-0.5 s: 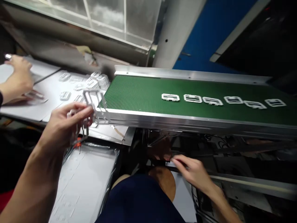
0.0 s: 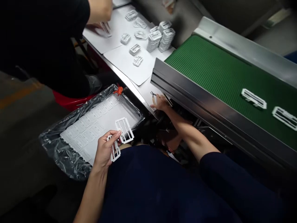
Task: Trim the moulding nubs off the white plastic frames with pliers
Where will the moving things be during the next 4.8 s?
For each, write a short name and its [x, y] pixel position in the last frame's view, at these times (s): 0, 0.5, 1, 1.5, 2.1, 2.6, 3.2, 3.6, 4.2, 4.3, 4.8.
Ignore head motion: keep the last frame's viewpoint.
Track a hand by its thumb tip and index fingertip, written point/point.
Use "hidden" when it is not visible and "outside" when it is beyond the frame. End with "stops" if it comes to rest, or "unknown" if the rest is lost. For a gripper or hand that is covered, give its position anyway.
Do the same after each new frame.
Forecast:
white plastic frame: [124, 130] [131, 129] [145, 129] [152, 136] [157, 137] [157, 136] [159, 139] stops
white plastic frame: [114, 149] [120, 145] [133, 143] [137, 146] [133, 150] [135, 151] [136, 142] stops
pliers with tan handles: [155, 98] [155, 114] [163, 130] [167, 119] [174, 123] [176, 125] [177, 128] [177, 129] [176, 130] stops
left hand: [122, 133]/[119, 136] [129, 131]/[126, 133] [144, 131]/[140, 133] [151, 135]/[146, 138] [148, 136]/[148, 136] [149, 140]/[145, 141] [146, 141]/[146, 141] [150, 145]/[149, 147] [148, 144]/[146, 147] [148, 143]/[146, 147] [147, 142]/[145, 144]
right hand: [151, 106]/[157, 95] [154, 113]/[152, 115] [158, 135]/[158, 133] [161, 127]/[161, 124] [167, 132]/[168, 128] [168, 132]/[169, 130] [169, 135]/[170, 132] [169, 136]/[170, 134] [169, 137]/[170, 135] stops

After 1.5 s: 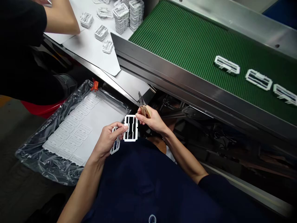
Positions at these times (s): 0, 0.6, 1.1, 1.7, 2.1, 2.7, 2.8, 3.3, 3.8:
white plastic frame: [131, 128] [136, 127] [137, 126] [139, 129] [139, 130] [139, 130] [138, 130] [138, 130] [134, 132]
white plastic frame: [115, 141] [111, 147] [114, 146] [114, 138] [117, 140] [118, 139] [118, 140] [116, 138] [112, 138]
pliers with tan handles: [143, 106] [151, 109] [154, 111] [156, 114] [157, 115] [156, 116] [155, 116] [154, 117] [154, 125]
left hand: [128, 127]/[125, 131] [126, 128]/[129, 129] [127, 132]/[126, 134] [125, 134]/[127, 134] [129, 137]/[130, 140] [128, 136]/[127, 140] [128, 136]/[126, 140] [126, 135]/[125, 138] [122, 129]/[122, 132]
right hand: [137, 117]/[139, 113] [145, 120]/[147, 116] [148, 119]/[149, 117] [149, 123]/[151, 120] [149, 123]/[151, 121] [150, 125]/[151, 122] [149, 125]/[150, 123] [148, 126]/[149, 123] [147, 133]/[148, 130]

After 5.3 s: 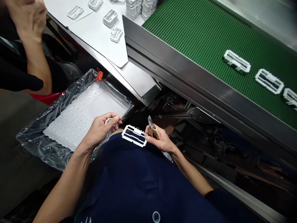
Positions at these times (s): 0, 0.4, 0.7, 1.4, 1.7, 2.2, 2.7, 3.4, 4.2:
white plastic frame: [135, 136] [135, 134] [134, 139] [142, 148] [143, 150] [146, 150] [145, 148] [153, 138] [155, 137]
white plastic frame: [110, 121] [113, 128] [115, 131] [132, 137] [134, 137] [139, 135] [132, 140] [141, 138] [143, 136]
pliers with tan handles: [152, 128] [153, 127] [146, 131] [158, 141] [158, 143] [159, 141] [166, 131] [173, 132] [176, 133]
left hand: [121, 117]/[122, 120] [126, 127]/[124, 132] [129, 130]/[129, 133] [144, 137]/[143, 142] [146, 137]/[145, 142] [150, 137]/[147, 142] [150, 133]/[147, 137] [150, 120]/[155, 128] [152, 122]/[157, 124]
right hand: [146, 138]/[148, 135] [146, 136]/[147, 133] [141, 142]/[141, 137] [169, 149]/[161, 137] [167, 149]/[162, 139] [169, 144]/[168, 141] [161, 143]/[162, 140] [161, 136]/[165, 135] [164, 138]/[167, 136]

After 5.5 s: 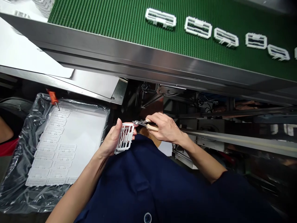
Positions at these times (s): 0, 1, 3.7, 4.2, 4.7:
white plastic frame: [127, 136] [131, 135] hidden [155, 109] [142, 113]
white plastic frame: [123, 139] [127, 138] hidden [146, 113] [132, 119]
pliers with tan handles: [146, 125] [150, 127] outside [240, 124] [162, 112]
left hand: [120, 119]/[136, 125] [130, 120]/[141, 128] unknown
right hand: [150, 127]/[147, 122] [153, 128]/[153, 128] outside [225, 127]/[224, 130] [148, 120]/[153, 120]

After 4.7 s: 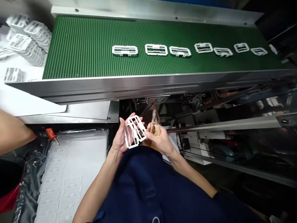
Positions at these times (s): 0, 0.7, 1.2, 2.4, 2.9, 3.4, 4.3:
white plastic frame: [138, 128] [144, 124] [141, 128] [131, 138] stops
pliers with tan handles: [155, 122] [156, 127] [151, 128] [143, 133] stops
left hand: [123, 118]/[135, 114] [116, 119]/[132, 117] [126, 122]/[127, 118] [135, 136]/[126, 121] [136, 134]/[130, 122] [134, 131]/[129, 121] [133, 137]/[128, 126]
right hand: [144, 132]/[149, 131] [152, 131]/[153, 126] [147, 132]/[148, 129] [138, 139]/[139, 139] stops

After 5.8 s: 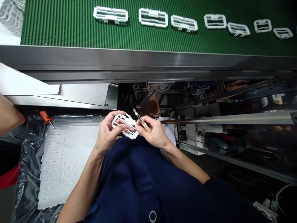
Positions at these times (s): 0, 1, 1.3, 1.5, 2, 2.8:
white plastic frame: [129, 128] [119, 123] [116, 131] [114, 133] [93, 133] [115, 149]
white plastic frame: [122, 124] [117, 126] [114, 134] [111, 136] [89, 138] [112, 152]
pliers with tan handles: [142, 121] [116, 140] [121, 56] outside outside [149, 107]
white plastic frame: [111, 15] [111, 15] [111, 15] [105, 15] [98, 17] [131, 129]
left hand: [129, 125]/[125, 113] [115, 110]/[120, 112] [113, 119]/[112, 116] [110, 120]/[109, 120] [90, 109]/[97, 104] [126, 131]/[126, 135]
right hand: [137, 127]/[137, 127] [128, 140]/[124, 135] [117, 68]/[115, 64] [107, 11]/outside [92, 1]/outside [137, 119]/[139, 115]

